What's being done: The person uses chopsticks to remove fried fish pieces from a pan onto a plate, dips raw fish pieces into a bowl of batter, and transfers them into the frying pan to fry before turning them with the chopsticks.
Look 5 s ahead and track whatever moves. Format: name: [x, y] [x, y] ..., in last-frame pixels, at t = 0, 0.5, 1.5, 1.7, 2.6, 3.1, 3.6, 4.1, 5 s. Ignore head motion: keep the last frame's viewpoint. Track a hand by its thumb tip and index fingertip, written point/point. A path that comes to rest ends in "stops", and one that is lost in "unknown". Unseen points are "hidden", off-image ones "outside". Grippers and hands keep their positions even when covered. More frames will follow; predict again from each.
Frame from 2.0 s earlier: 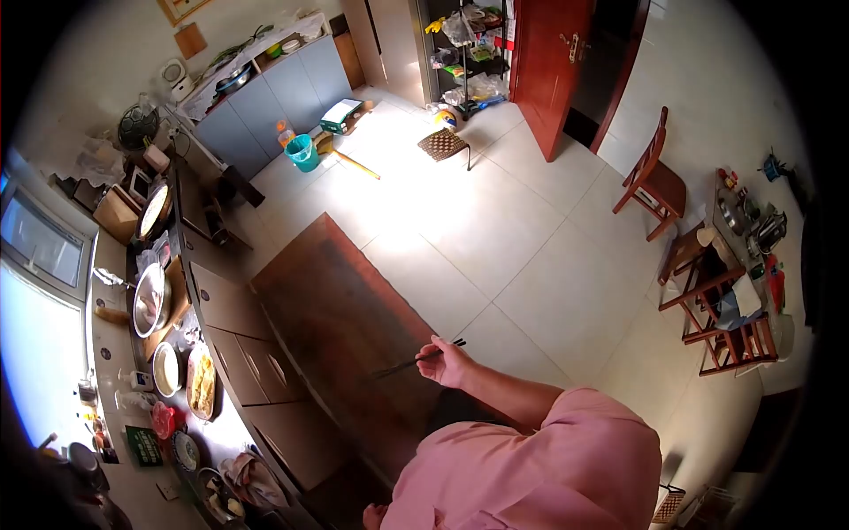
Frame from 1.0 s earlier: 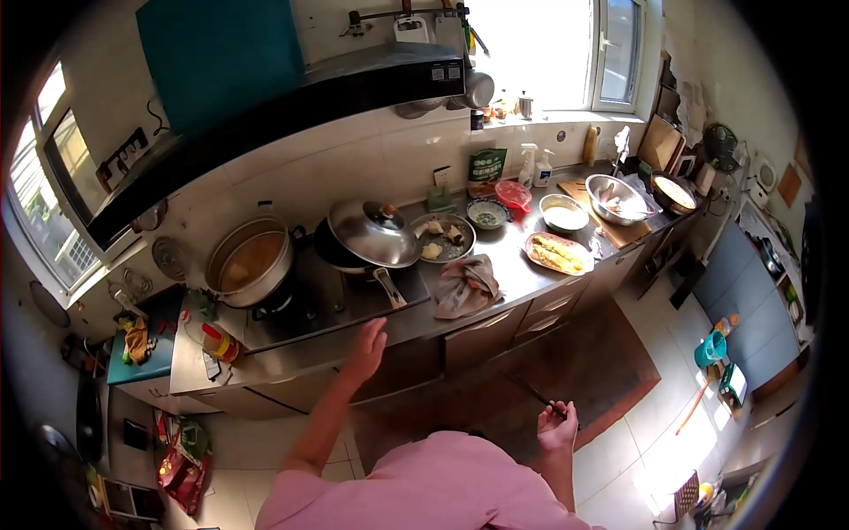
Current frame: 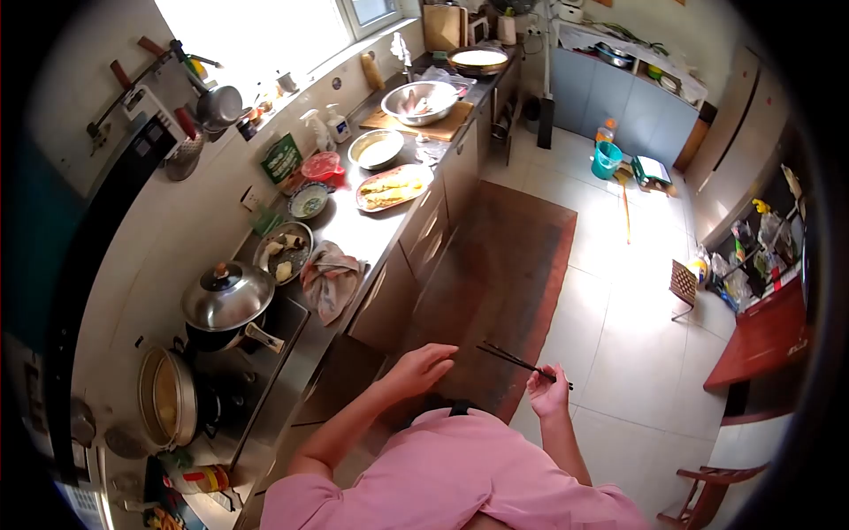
dark chopsticks pair: [524, 364] [534, 347] [572, 166] [576, 140] [549, 76] [516, 52] [505, 44] [494, 49] [488, 38]
left hand: [451, 366]/[455, 350] [402, 414]/[402, 418] [443, 282]/[444, 286] [479, 252]/[479, 260] [490, 150]/[491, 153] [492, 157]/[494, 162] [516, 156]/[517, 161] [504, 162]/[505, 168] [497, 170]/[498, 175]
right hand: [560, 363]/[550, 368] [563, 342]/[553, 345] [595, 165]/[589, 165] [597, 138]/[593, 138] [566, 72]/[560, 72] [530, 46]/[525, 50] [508, 41]/[505, 43] [496, 52]/[492, 50] [488, 37]/[487, 37]

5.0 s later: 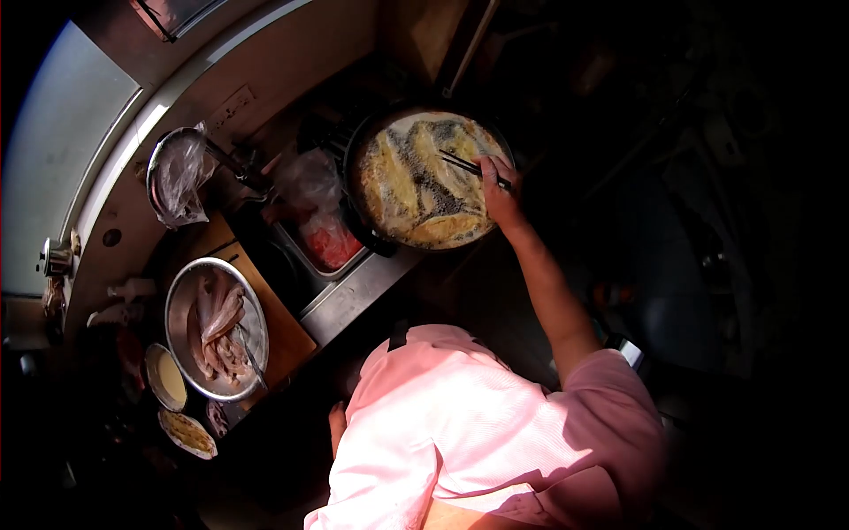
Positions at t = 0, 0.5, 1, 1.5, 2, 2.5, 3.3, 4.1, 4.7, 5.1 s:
dark chopsticks pair: [475, 170] [468, 176] [508, 175] [495, 189] [501, 187] [508, 163] [459, 164] [269, 313] [243, 322] [236, 323]
golden battered fish piece: [471, 155] [471, 155] [470, 166] [456, 160] [443, 163] [443, 163] hidden hidden hidden hidden
golden battered fish piece: [431, 159] [433, 160] [418, 171] [418, 171] [418, 171] [418, 171] hidden hidden hidden hidden
right hand: [476, 167]/[473, 163] [461, 175]/[459, 167] [509, 176]/[509, 169] [490, 181]/[488, 175] [498, 183]/[495, 176] [524, 164]/[515, 158] [511, 142]/[491, 146] [285, 270]/[279, 293] [241, 304]/[242, 311] [238, 306]/[239, 310]

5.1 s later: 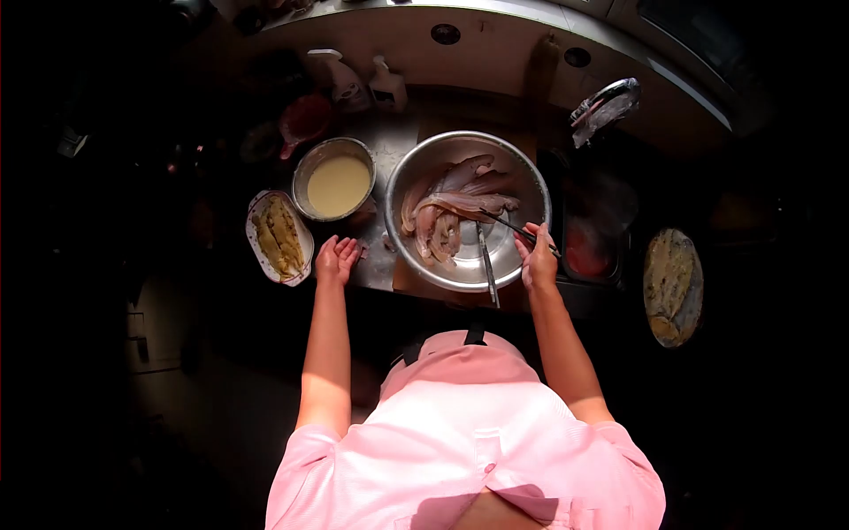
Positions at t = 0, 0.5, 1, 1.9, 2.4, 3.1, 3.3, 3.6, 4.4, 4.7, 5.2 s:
dark chopsticks pair: [517, 231] [511, 232] [508, 218] [517, 186] [479, 238] [446, 264] [448, 268] [448, 272] [460, 240] [468, 238] [490, 227]
small steel bowl of batter: [334, 179] [335, 178] [328, 184] [382, 188] [411, 209] [414, 220] [415, 221] [421, 221] [407, 216] [405, 215] [394, 209]
raw fish fillet: [472, 184] [472, 184] [471, 184] [453, 144] [435, 199] [416, 219] [418, 219] [422, 219] [414, 218] [404, 214] [397, 209]
left hand: [333, 239]/[337, 236] [326, 217]/[331, 211] [315, 226]/[312, 216] [347, 228]/[347, 223] [371, 241]/[373, 233] [373, 251]/[375, 242] [375, 254]/[378, 244] [380, 253]/[383, 244] [366, 252]/[369, 243] [364, 250]/[367, 243] [354, 246]/[354, 239]
right hand: [545, 226]/[530, 225] [538, 238]/[524, 233] [537, 227]/[521, 225] [575, 208]/[551, 201] [502, 238]/[486, 238] [448, 274]/[449, 267] [450, 276]/[451, 268] [454, 279]/[452, 267] [463, 241]/[462, 224] [471, 237]/[466, 221] [503, 224]/[503, 211]

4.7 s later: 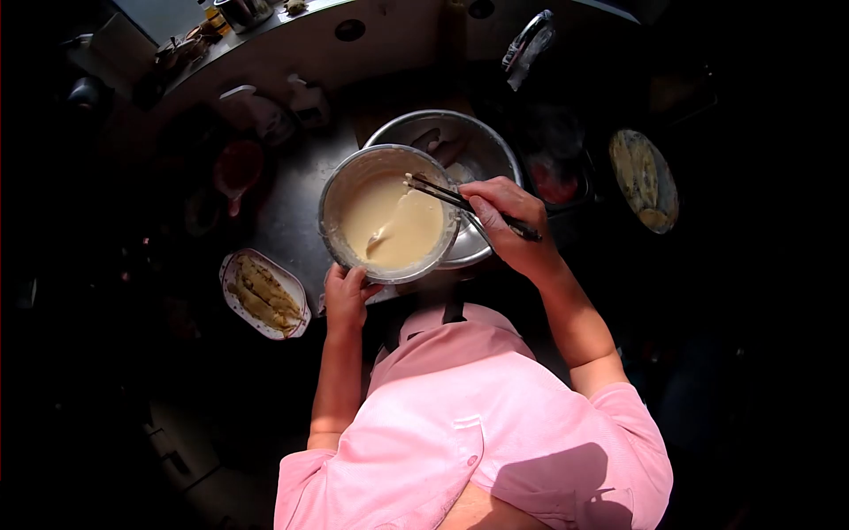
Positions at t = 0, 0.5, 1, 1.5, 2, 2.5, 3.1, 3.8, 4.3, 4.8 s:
dark chopsticks pair: [471, 207] [485, 188] [491, 173] [483, 153] stops
dark chopsticks pair: [480, 229] [480, 229] [480, 229] [480, 229] [485, 203] [527, 214] [548, 265] [605, 318] [643, 310] [659, 289]
small steel bowl of batter: [390, 213] [375, 213] [357, 222] [354, 229] [363, 223] [392, 218] [488, 250] [601, 276] [640, 289] [666, 269]
raw fish fillet: [397, 211] [389, 208] [361, 218] [358, 225] [364, 219] [396, 213] [511, 258] [633, 298] [643, 300] [661, 277]
left hand: [363, 266]/[362, 258] [350, 267]/[347, 260] [339, 279]/[334, 271] [341, 287]/[334, 275] [343, 282]/[338, 276] [365, 275]/[363, 263] [457, 295]/[454, 283] [574, 310]/[572, 300] [617, 315]/[614, 305] [646, 286]/[645, 279]
right hand: [479, 202]/[469, 189] [502, 179]/[497, 166] [511, 155]/[507, 164] [499, 175]/[495, 174] [484, 208]/[480, 205] [574, 199]/[554, 209] [581, 262]/[576, 265] [652, 329]/[646, 329] [687, 322]/[673, 318] [702, 301]/[688, 296]

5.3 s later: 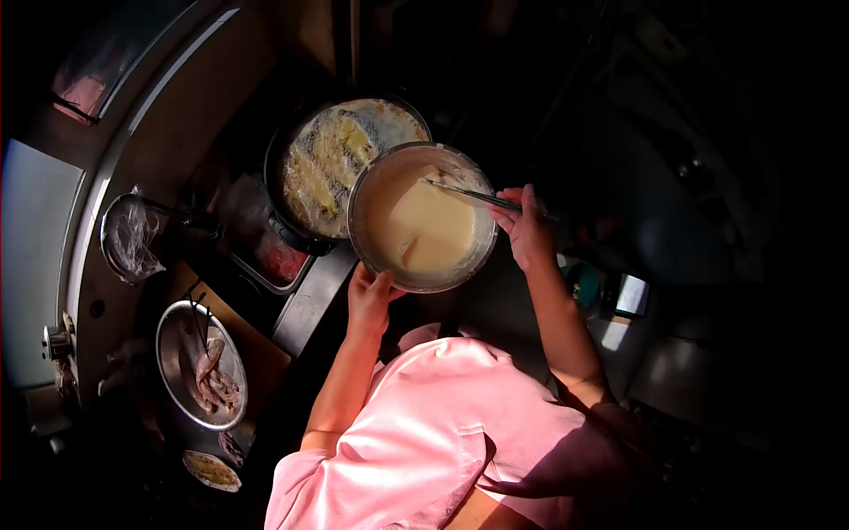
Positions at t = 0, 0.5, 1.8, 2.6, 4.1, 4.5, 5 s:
dark chopsticks pair: [488, 199] [482, 166] [469, 129] [421, 73] [428, 18] [428, 69] [413, 92]
small steel bowl of batter: [422, 217] [435, 190] [444, 190] [395, 171] [361, 214] [349, 246] [354, 248]
raw fish fillet: [424, 216] [423, 198] [413, 176] [367, 124] [371, 55] [373, 103] [375, 126]
left hand: [392, 271]/[392, 257] [407, 242]/[405, 227] [442, 248]/[432, 237] [405, 230]/[394, 223] [386, 271]/[373, 265] [384, 296]/[372, 292] [393, 294]/[379, 291]
right hand: [531, 188]/[511, 193] [520, 140]/[501, 154] [496, 90]/[491, 110] [469, 31]/[458, 53] outside/[469, 7] [464, 39]/[453, 55] [440, 66]/[430, 82]

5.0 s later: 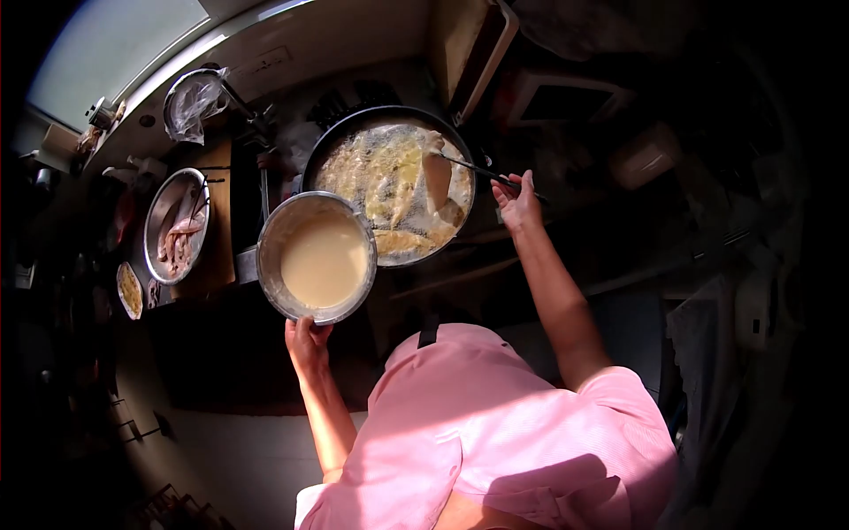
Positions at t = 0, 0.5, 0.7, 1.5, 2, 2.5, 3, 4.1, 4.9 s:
dark chopsticks pair: [488, 174] [489, 156] [484, 147] [497, 174] [346, 248] [215, 344] [179, 243] [154, 241] [144, 267]
small steel bowl of batter: [317, 258] [319, 258] [322, 259] [317, 300] [270, 337] [223, 365] [181, 348] [133, 316] [131, 304]
left hand: [310, 314]/[306, 303] [319, 315]/[311, 305] [322, 316]/[314, 306] [318, 358]/[311, 345] [269, 382]/[269, 377] [237, 404]/[236, 399] [197, 385]/[195, 384] [138, 350]/[137, 348] [133, 336]/[133, 331]
right hand: [530, 170]/[511, 177] [519, 144]/[503, 154] [505, 131]/[492, 144] [536, 168]/[518, 174] [392, 227]/[383, 244] [218, 308]/[218, 327] [185, 220]/[183, 233] [153, 231]/[155, 234] [144, 269]/[141, 264]

